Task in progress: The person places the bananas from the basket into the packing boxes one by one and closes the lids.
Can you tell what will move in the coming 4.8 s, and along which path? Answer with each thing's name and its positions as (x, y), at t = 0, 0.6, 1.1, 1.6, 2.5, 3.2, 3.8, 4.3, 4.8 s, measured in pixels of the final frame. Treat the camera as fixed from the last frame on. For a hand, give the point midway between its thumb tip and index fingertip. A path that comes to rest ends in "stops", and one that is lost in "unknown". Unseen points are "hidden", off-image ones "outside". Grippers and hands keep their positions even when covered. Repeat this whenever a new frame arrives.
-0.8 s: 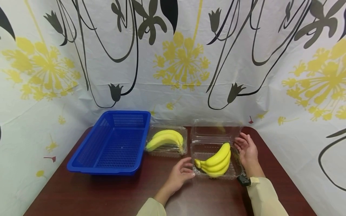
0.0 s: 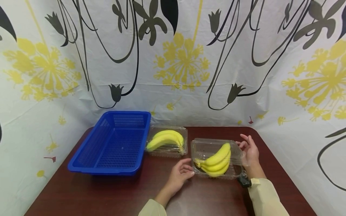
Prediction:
clear plastic clamshell box: (217, 158) (218, 159) (217, 159) (215, 157) (213, 152) stops
left hand: (196, 166) (192, 157) (197, 158) (200, 159) (198, 155) stops
right hand: (248, 135) (244, 145) (243, 153) (242, 151) (240, 148) (241, 147) (244, 149) (244, 151) (245, 152)

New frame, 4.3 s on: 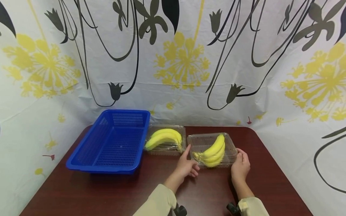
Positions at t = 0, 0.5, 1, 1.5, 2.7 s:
left hand: (197, 154) (196, 154) (196, 152) (195, 152) (183, 150)

